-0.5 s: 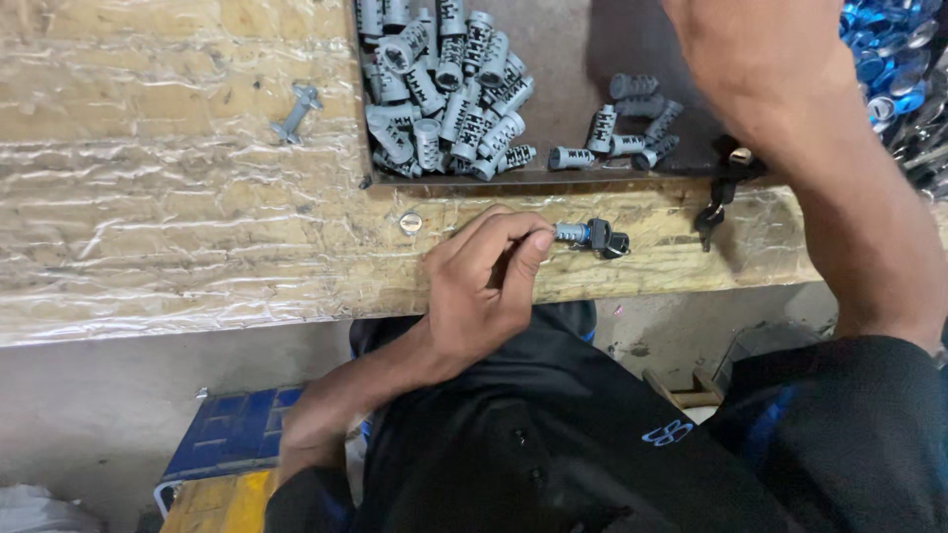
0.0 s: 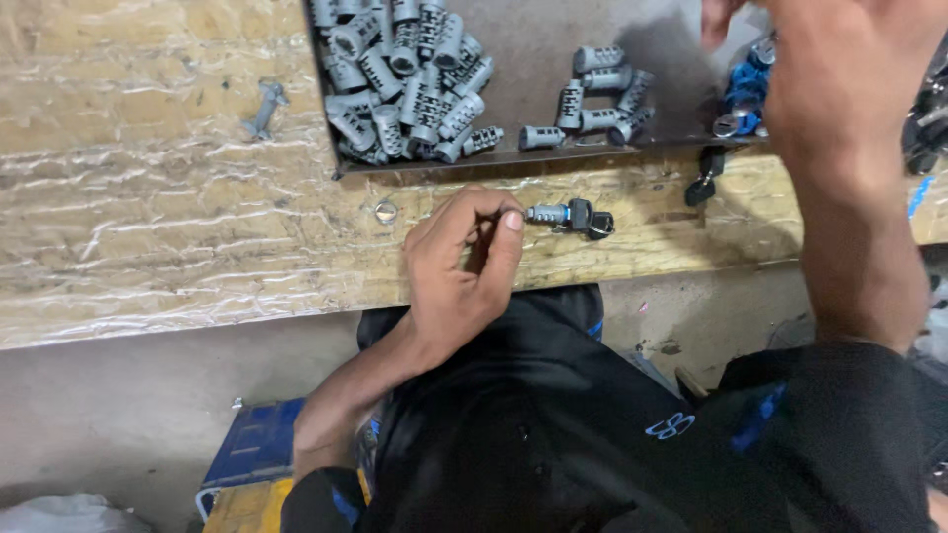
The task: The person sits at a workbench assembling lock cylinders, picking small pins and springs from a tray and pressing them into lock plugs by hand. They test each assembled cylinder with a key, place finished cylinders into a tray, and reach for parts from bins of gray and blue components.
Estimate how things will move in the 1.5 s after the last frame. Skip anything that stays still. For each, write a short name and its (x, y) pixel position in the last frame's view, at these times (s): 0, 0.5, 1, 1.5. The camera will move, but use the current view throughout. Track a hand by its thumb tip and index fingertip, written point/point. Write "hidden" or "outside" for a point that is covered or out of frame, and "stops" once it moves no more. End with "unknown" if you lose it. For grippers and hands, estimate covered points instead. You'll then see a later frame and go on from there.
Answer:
gray lock plug with black-headed keys inserted: (572, 216) (525, 207) (502, 187) (482, 169)
left hand: (513, 213)/(512, 212) (490, 217)/(493, 217) (491, 159)/(482, 159) (475, 145)/(458, 164)
right hand: outside (551, 237)/(564, 231) (507, 196)/(529, 179) (604, 212)/(619, 205)

